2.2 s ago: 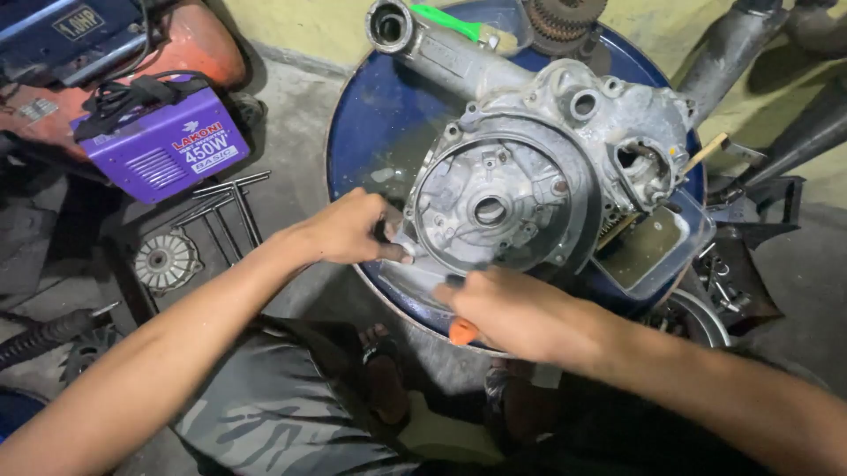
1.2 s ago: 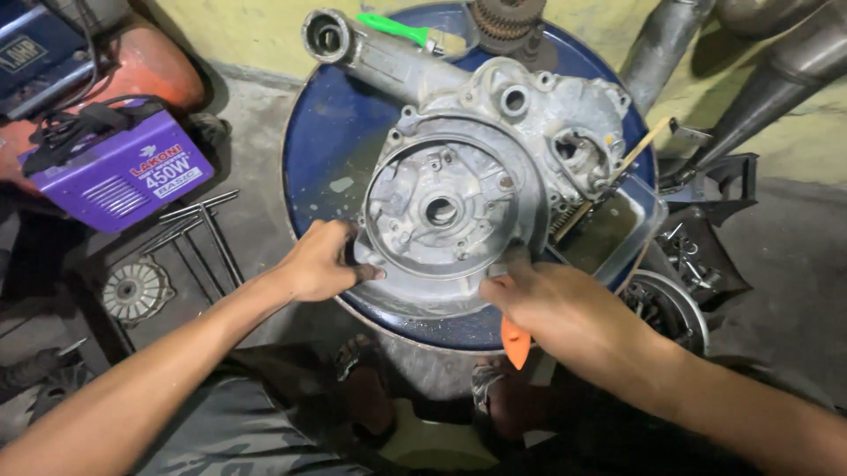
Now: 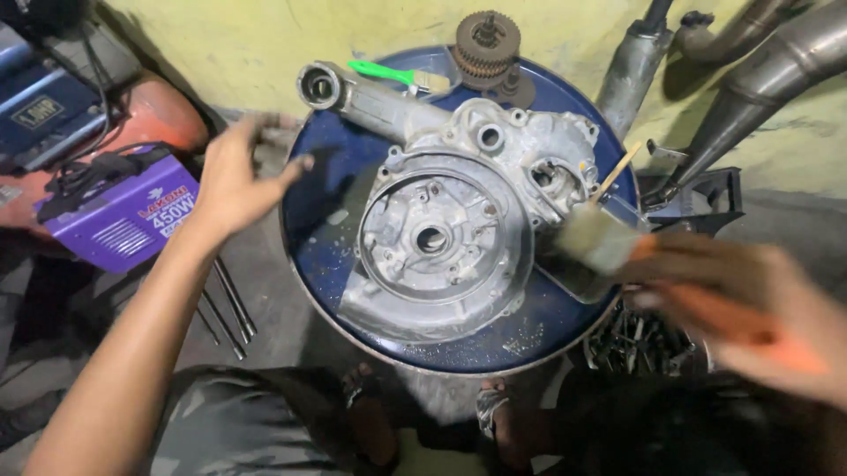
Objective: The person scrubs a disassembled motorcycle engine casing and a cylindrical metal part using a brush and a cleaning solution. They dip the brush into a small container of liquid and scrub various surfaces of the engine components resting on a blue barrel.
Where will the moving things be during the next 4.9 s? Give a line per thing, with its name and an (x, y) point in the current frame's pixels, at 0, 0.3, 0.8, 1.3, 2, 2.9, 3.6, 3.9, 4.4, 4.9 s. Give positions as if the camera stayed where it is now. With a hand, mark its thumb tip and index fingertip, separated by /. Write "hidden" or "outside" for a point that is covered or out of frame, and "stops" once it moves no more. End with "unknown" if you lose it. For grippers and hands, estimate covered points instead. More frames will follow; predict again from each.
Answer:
silver engine casing: (441, 186) (441, 186) (449, 181) (446, 181) (453, 181) (486, 170) (500, 163) (503, 161) (509, 163) (515, 162)
orange-handled paintbrush: (682, 294) (664, 256) (598, 272) (613, 270) stops
left hand: (307, 163)/(286, 127) (336, 108)/(316, 52) (342, 105)/(324, 55) (340, 107)/(320, 60) (332, 110)/(314, 61) (325, 145)/(294, 110) (332, 184)/(299, 140) (333, 194)/(305, 143) (344, 228)/(308, 190) (345, 232)/(321, 179)
right hand: (649, 305)/(620, 285) (650, 256)/(623, 244) (673, 321)/(614, 231) (570, 235)/(591, 189) (589, 197)/(590, 163) (612, 146)/(608, 117) (612, 112)/(601, 87) (613, 109)/(599, 87) (609, 97)/(594, 75) (667, 189)/(676, 190)

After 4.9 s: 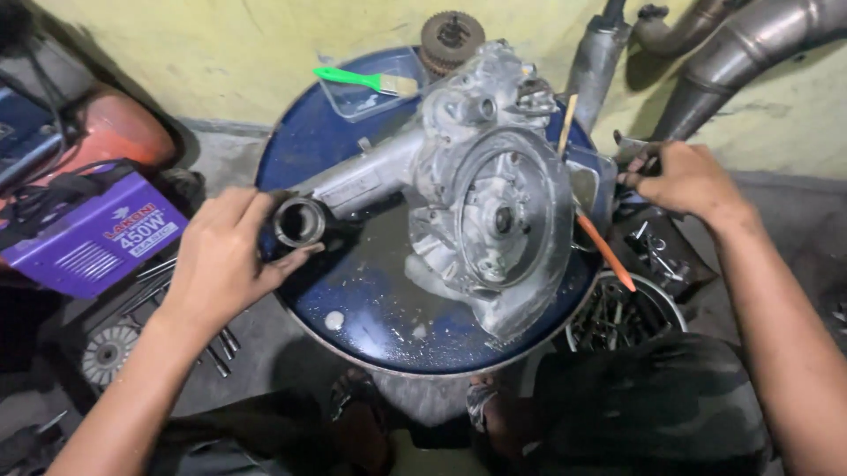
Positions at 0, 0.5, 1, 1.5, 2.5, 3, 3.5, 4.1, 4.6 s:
orange-handled paintbrush: (596, 238) (596, 238) (594, 235) (596, 214) (597, 192) (625, 184) (708, 243) (607, 393) (454, 390)
clear plastic tub of cleaning liquid: (588, 193) (588, 193) (587, 190) (579, 173) (570, 152) (600, 150) (660, 190) (511, 372) (393, 372)
wooden-handled wire brush: (565, 135) (565, 135) (564, 133) (553, 122) (540, 104) (570, 127) (626, 162) (470, 354) (361, 354)
left hand: (313, 250)/(282, 199) (311, 256)/(291, 201) (301, 254)/(286, 203) (300, 255)/(285, 205) (300, 253)/(282, 205) (299, 251)/(276, 208) (298, 247)/(279, 205) (275, 258)/(283, 201) (254, 258)/(278, 201)
right hand: (626, 181)/(634, 181) (604, 165)/(602, 151) (606, 197)/(618, 196) (599, 156)/(603, 152) (599, 146)/(599, 148) (650, 146)/(636, 145) (715, 179)/(706, 191) (560, 310)/(554, 309) (444, 326)/(438, 334)

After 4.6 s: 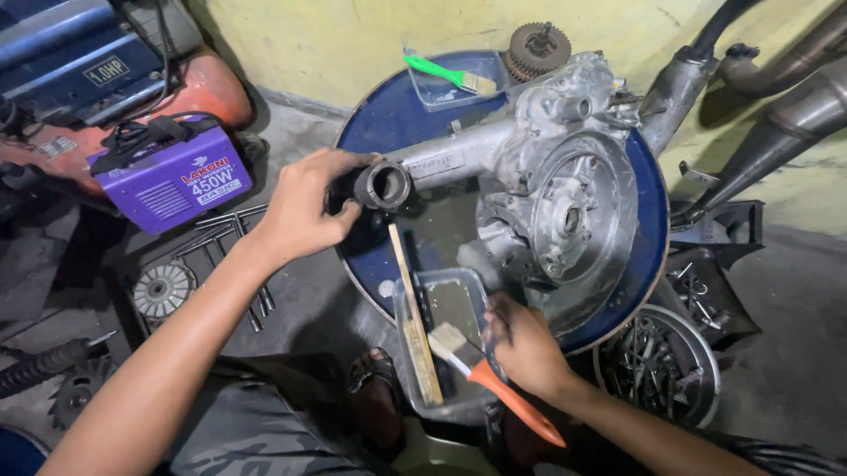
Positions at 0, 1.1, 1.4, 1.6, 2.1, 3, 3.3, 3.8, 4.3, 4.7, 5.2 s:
silver engine casing: (553, 164) (549, 162) (555, 159) (558, 159) (558, 158) (552, 143) (550, 147) (548, 152) (555, 147) (551, 144) (537, 140)
orange-handled paintbrush: (490, 378) (439, 310) (455, 294) (468, 280) (477, 269) (492, 140) (469, 171) (497, 143) (473, 135) (466, 145) (458, 181)
clear plastic tub of cleaning liquid: (447, 341) (422, 264) stops
wooden-handled wire brush: (414, 321) (393, 258) stops
slim black brush: (441, 370) (407, 261) stops
left hand: (345, 210)/(375, 163) (382, 204)/(380, 159) (381, 203)/(378, 160) (386, 219)/(384, 174) (383, 215)/(386, 175) (404, 165)/(413, 165) (420, 217)/(416, 152) (415, 243)/(417, 158) (366, 217)/(364, 172) (319, 160)/(329, 135) (380, 221)/(388, 175)
right hand: (493, 314)/(485, 321) (435, 370)/(447, 326) (482, 325)/(472, 298) (495, 303)/(489, 282) (504, 277)/(502, 263) (465, 139)/(488, 156) (446, 174)/(460, 179) (474, 138)/(487, 153) (455, 145)/(463, 155) (449, 151)/(459, 150) (438, 186)/(442, 188)

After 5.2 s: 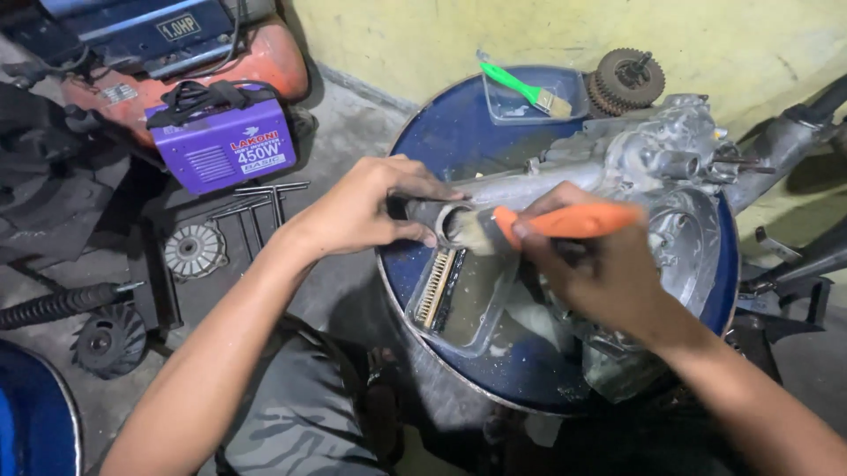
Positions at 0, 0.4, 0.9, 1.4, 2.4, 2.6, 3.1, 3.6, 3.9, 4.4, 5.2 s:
silver engine casing: (638, 198) (634, 200) (643, 208) (664, 202) (638, 214) (645, 216) (643, 209) (631, 210) (640, 212) stops
orange-handled paintbrush: (536, 225) (536, 224) (526, 232) (581, 160) (612, 158) (555, 115) (524, 115) (530, 234) (545, 248) (644, 211) (462, 332)
left hand: (437, 246)/(454, 198) (448, 261)/(464, 197) (451, 252)/(469, 206) (448, 257)/(464, 199) (469, 264)/(474, 187) (474, 258)/(482, 182) (439, 260)/(451, 191) (431, 252)/(448, 192) (439, 259)/(461, 195) (452, 255)/(470, 199) (446, 256)/(459, 204)
right hand: (513, 226)/(516, 228) (519, 229)/(515, 224) (519, 241)/(494, 243) (559, 163)/(572, 186) (592, 164)/(602, 167) (539, 129)/(543, 94) (517, 138)/(510, 136) (508, 237)/(515, 234) (530, 270)/(536, 259) (634, 215)/(625, 219) (479, 370)/(461, 340)

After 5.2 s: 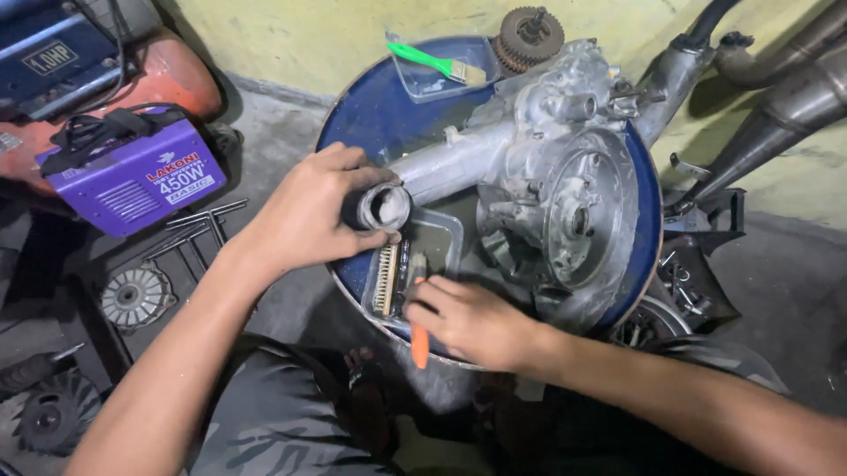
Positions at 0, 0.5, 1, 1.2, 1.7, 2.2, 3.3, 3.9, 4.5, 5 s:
orange-handled paintbrush: (420, 311) (456, 284) (474, 309) (487, 304) (590, 234) (530, 222) (465, 304) (436, 302) (447, 283) (432, 290)
right hand: (444, 343)/(419, 318) (459, 300)/(449, 293) (475, 300)/(475, 308) (478, 311)/(479, 304) (574, 241)/(584, 225) (524, 224)/(542, 250) (468, 318)/(454, 295) (449, 327)/(431, 309) (481, 315)/(443, 285) (414, 239)/(417, 220)

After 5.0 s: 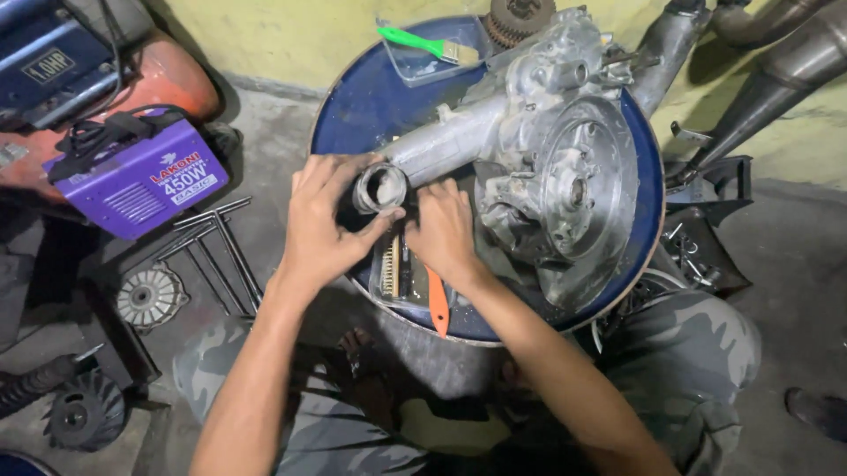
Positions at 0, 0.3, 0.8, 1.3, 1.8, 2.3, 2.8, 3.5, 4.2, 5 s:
slim black brush: (405, 258) (408, 253) (417, 249) (480, 247) (577, 191) (556, 192) (538, 199) (509, 251) (513, 229) (502, 241)
left hand: (393, 217)/(378, 167) (392, 217)/(377, 167) (398, 213)/(378, 169) (402, 211)/(383, 166) (407, 199)/(383, 165) (409, 194)/(390, 167) (413, 187)/(391, 171) stops
right hand: (415, 224)/(417, 205) (421, 218)/(422, 197) (418, 222)/(426, 193) (493, 321)/(477, 277) (611, 206)/(572, 180) (560, 212)/(549, 182) (528, 227)/(521, 215) (524, 289)/(530, 271) (530, 290)/(519, 240) (512, 295)/(493, 244)

